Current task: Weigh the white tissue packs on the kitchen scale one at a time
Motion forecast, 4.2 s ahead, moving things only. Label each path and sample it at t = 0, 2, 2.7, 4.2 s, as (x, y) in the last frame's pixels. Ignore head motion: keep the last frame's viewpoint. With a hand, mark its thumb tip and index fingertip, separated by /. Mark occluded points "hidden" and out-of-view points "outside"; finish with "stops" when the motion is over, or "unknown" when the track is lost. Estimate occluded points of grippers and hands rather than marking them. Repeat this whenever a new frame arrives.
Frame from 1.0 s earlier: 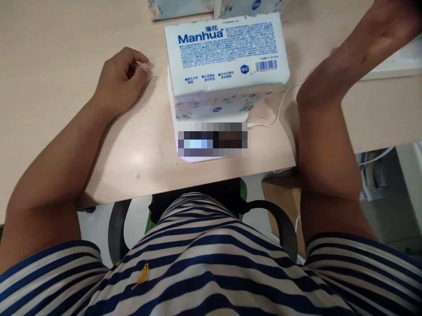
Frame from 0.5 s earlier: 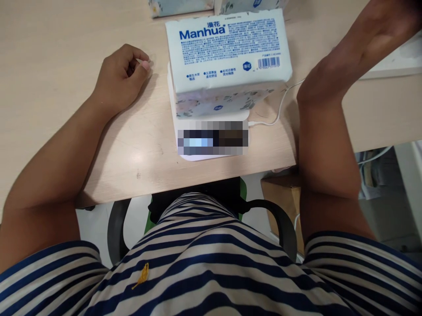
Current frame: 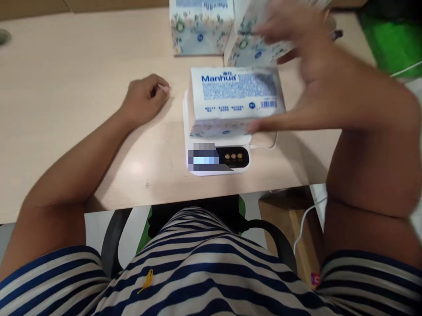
white Manhua tissue pack: (260, 18) (260, 18) (260, 18) (215, 115)
left hand: (163, 91)/(165, 90) (179, 95)/(182, 94) (176, 94)/(177, 93) (165, 76)/(171, 69)
right hand: (241, 147)/(222, 48) (243, 87)/(223, 71) (232, 98)/(219, 84) (209, 155)/(205, 95)

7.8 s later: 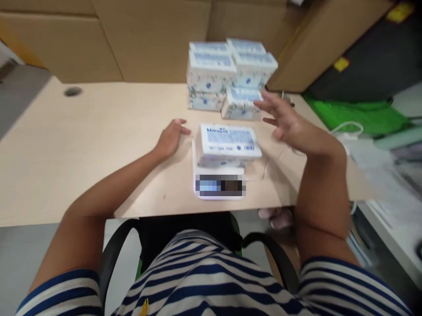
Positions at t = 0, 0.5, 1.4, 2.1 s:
white Manhua tissue pack: (228, 145) (198, 128) (127, 93) (122, 83)
right hand: (264, 127)/(250, 94) (190, 135)/(178, 102) (117, 94)/(111, 74) (235, 110)/(243, 93)

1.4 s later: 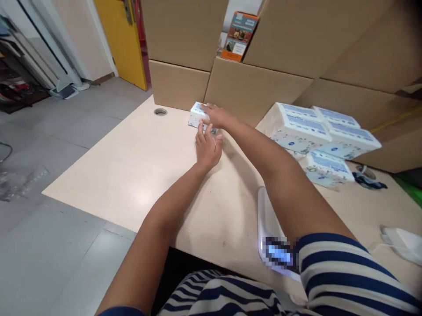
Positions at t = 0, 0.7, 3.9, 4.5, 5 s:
white Manhua tissue pack: (328, 169) (327, 159) (336, 211) stops
left hand: (221, 133)/(212, 122) (210, 123)/(204, 118) unknown
right hand: (200, 118)/(200, 102) (321, 169)/(332, 154) outside unknown

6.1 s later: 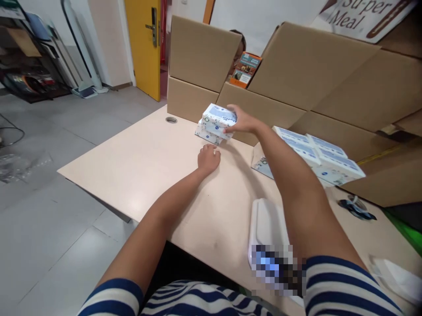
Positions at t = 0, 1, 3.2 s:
white Manhua tissue pack: (295, 152) (288, 143) (293, 213)
right hand: (222, 134)/(225, 106) (273, 155)/(286, 126) outside

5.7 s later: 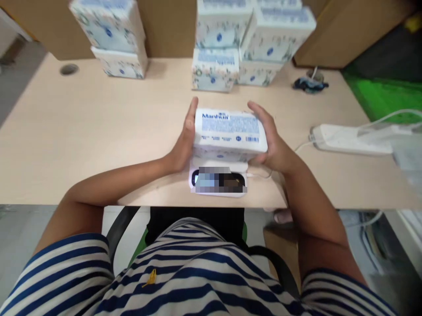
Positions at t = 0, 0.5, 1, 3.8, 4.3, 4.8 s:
white Manhua tissue pack: (229, 133) (191, 120) (120, 92) (116, 72) stops
white Manhua tissue pack: (215, 69) (215, 69) (215, 69) (228, 115) (229, 131) (233, 130)
left hand: (184, 106)/(192, 95) (113, 92)/(159, 85) (80, 84)/(91, 83) (78, 85)/(88, 90) (98, 86)/(114, 89) (182, 105)/(189, 106)
right hand: (255, 162)/(250, 105) (196, 143)/(198, 95) (128, 104)/(126, 86) (226, 142)/(238, 68) (233, 157)/(238, 92) (269, 137)/(253, 89)

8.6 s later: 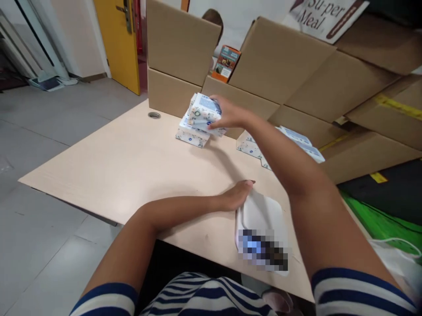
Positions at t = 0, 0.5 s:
white Manhua tissue pack: (205, 113) (197, 117)
left hand: (254, 177)/(256, 183) (254, 181)/(259, 192)
right hand: (209, 131)/(207, 99) (198, 128)/(198, 108)

